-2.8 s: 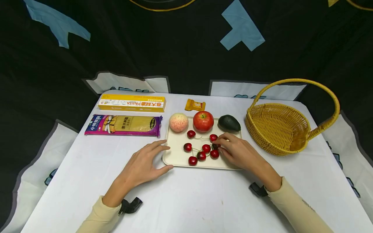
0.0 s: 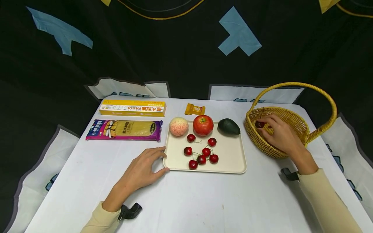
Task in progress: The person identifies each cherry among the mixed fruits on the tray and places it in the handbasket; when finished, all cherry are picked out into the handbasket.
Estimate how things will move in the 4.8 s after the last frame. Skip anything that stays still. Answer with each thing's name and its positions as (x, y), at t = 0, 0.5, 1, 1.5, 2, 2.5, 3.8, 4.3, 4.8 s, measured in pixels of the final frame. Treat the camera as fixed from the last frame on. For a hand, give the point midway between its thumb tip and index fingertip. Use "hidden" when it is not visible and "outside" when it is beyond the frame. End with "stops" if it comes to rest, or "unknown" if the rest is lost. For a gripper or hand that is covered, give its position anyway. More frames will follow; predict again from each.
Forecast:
red cherry: (212, 142) (212, 142) (212, 142) (212, 142) (212, 142) (212, 142) (212, 142) (218, 139) (230, 134)
right hand: (254, 126) (253, 125) (251, 124) (252, 122) (250, 120) (233, 129) (207, 145) (211, 142) (223, 135)

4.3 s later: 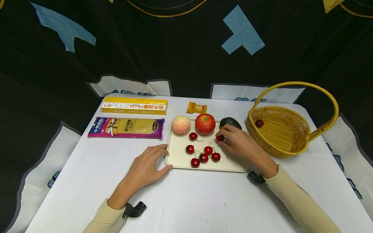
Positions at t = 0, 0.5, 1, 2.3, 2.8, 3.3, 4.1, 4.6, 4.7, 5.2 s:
red cherry: (220, 138) (232, 132) (249, 125) (270, 119) stops
right hand: (213, 140) (226, 134) (243, 127) (264, 120) (264, 121) (264, 122) (260, 117) (250, 117) (247, 119) (230, 129)

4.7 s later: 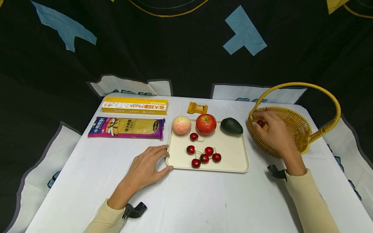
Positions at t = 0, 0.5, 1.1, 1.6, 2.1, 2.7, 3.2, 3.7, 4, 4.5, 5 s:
red cherry: (217, 157) (217, 157) (217, 157) (217, 157) (221, 151) (243, 129) (262, 121) (268, 125) (269, 127) stops
right hand: (248, 120) (231, 129) (213, 146) (209, 156) (214, 153) (237, 129) (256, 120) (262, 124) stops

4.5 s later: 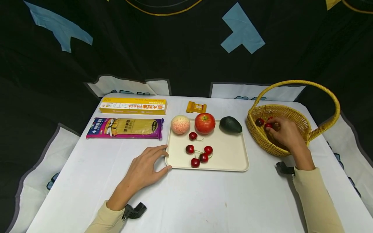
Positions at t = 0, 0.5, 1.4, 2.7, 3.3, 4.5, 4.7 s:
red cherry: (208, 150) (208, 150) (208, 150) (210, 152) (214, 146) (260, 123) (263, 123)
right hand: (262, 126) (262, 124) (234, 127) (204, 153) (208, 148) (253, 124) (257, 124)

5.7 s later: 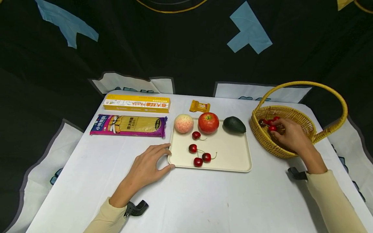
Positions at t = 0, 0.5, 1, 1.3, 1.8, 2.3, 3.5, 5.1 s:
dark red cherry: (206, 157) (206, 157) (206, 157) (206, 157) (206, 157) (206, 157) (207, 159) (258, 130)
right hand: (266, 129) (267, 129) (265, 126) (262, 124) (248, 124) (229, 133) (201, 160) (252, 131)

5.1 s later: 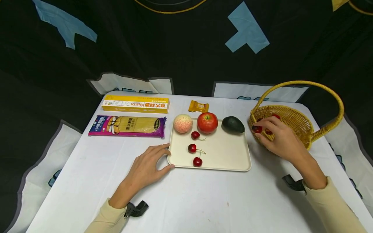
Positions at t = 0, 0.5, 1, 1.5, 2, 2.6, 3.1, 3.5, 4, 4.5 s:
dark red cherry: (257, 129) (272, 126) (277, 126) stops
right hand: (251, 131) (267, 128) (272, 127) (271, 127) (270, 128) (266, 120) (248, 115) (223, 119) (201, 132) (190, 139)

